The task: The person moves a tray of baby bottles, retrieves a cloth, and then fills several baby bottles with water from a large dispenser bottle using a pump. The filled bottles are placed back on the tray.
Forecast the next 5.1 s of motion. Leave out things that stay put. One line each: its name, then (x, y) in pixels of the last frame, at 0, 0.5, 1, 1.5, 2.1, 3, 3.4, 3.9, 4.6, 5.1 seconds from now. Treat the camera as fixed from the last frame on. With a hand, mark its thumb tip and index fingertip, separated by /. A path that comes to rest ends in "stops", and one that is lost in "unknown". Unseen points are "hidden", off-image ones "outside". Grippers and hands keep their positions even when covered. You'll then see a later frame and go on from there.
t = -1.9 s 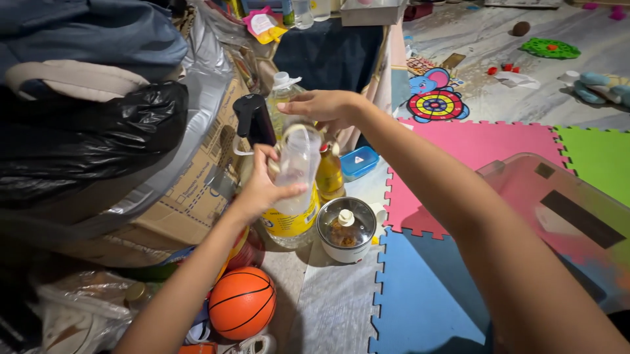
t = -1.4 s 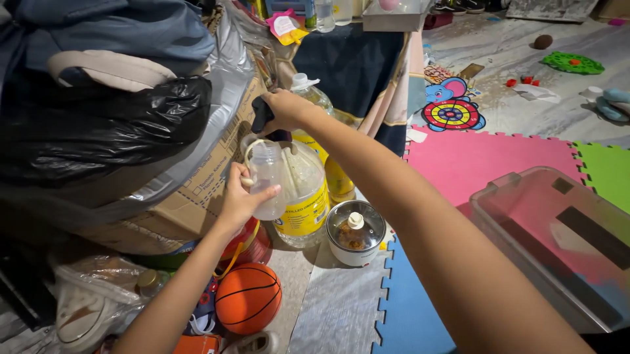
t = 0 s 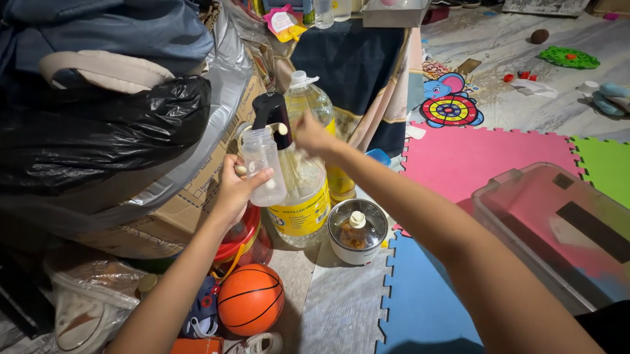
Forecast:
right hand: (287, 138)/(292, 122) (275, 199)/(275, 167) (261, 201)/(284, 160) (290, 181)/(286, 160) (271, 126)/(260, 100) (276, 129)/(265, 93) (275, 127)/(269, 105) (277, 128)/(273, 107) stops

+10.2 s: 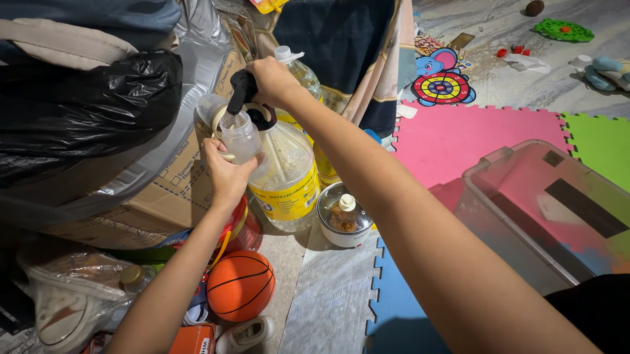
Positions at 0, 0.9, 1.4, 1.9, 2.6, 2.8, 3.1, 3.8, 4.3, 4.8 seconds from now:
clear baby bottle body (cream-handled set): (241, 142) (235, 144) (234, 145) (235, 147) (265, 171) (304, 163) (369, 118) outside outside outside
baby bottle top with cream handles and clear cap: (211, 111) (203, 114) (202, 117) (203, 121) (243, 143) (287, 130) (358, 72) outside outside outside
left hand: (262, 155)/(224, 151) (258, 158)/(220, 153) (258, 159)/(220, 155) (259, 161)/(221, 158) (284, 184)/(248, 177) (313, 183)/(278, 168) (355, 143)/(323, 114) (429, 15)/outside outside outside
right hand: (255, 100)/(248, 79) (253, 106)/(244, 79) (253, 108)/(246, 80) (253, 110)/(245, 81) (265, 101)/(252, 67) (267, 107)/(289, 110) (323, 79)/(335, 62) outside outside outside

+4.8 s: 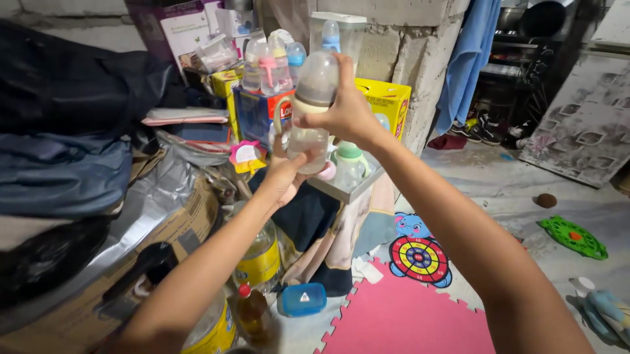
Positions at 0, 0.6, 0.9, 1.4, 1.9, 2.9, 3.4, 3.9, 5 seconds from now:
clear baby bottle body (cream-handled set): (308, 145) (336, 113) (324, 108) (304, 145) (301, 148) (282, 167) stops
baby bottle top with cream handles and clear cap: (316, 84) (343, 64) (328, 62) (299, 117) (302, 116) (285, 133) stops
clear baby bottle body (green-handled set): (348, 175) (348, 175) (348, 175) (348, 175) (348, 175) (326, 160) (281, 172) (207, 175) (194, 200)
baby bottle top with green handles and clear cap: (348, 150) (348, 150) (348, 150) (348, 150) (348, 150) (322, 129) (278, 126) (199, 134) (196, 157)
left hand: (310, 154)/(296, 126) (328, 127)/(326, 110) (330, 122)/(323, 107) (299, 156)/(284, 131) (306, 167)/(289, 140) (323, 181)/(307, 144) (296, 180)/(267, 125) (239, 180)/(197, 141) (209, 206)/(215, 188)
right hand: (298, 119)/(331, 56) (334, 85)/(346, 39) (311, 76)/(335, 50) (289, 134)/(309, 102) (293, 141)/(314, 106) (314, 142)/(317, 110) (265, 131)/(291, 97) (184, 152)/(213, 104) (201, 161)/(224, 137)

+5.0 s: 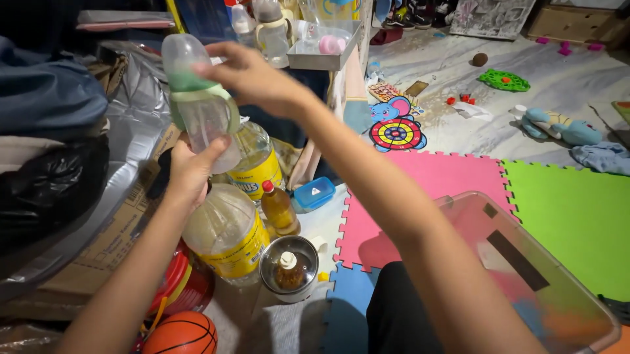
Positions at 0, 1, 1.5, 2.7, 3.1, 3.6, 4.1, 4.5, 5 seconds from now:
clear baby bottle body (green-handled set): (212, 133) (235, 188) (254, 223) (219, 218) (219, 218) (214, 218) (212, 218) (204, 220) (205, 222)
baby bottle top with green handles and clear cap: (190, 74) (215, 155) (242, 197) (199, 195) (197, 195) (191, 195) (189, 195) (183, 198) (180, 199)
left hand: (225, 142)/(215, 124) (243, 207)/(200, 153) (256, 240)/(238, 215) (233, 228)/(203, 218) (231, 229)/(200, 219) (227, 228)/(198, 220) (224, 230)/(198, 221) (219, 233)/(193, 224) (217, 233)/(190, 225)
right hand: (200, 76)/(202, 48) (214, 134)/(228, 140) (237, 158)/(232, 132) (237, 170)/(228, 143) (238, 171)/(227, 144) (233, 171)/(225, 149) (231, 171)/(221, 149) (225, 176)/(219, 152) (225, 177)/(217, 153)

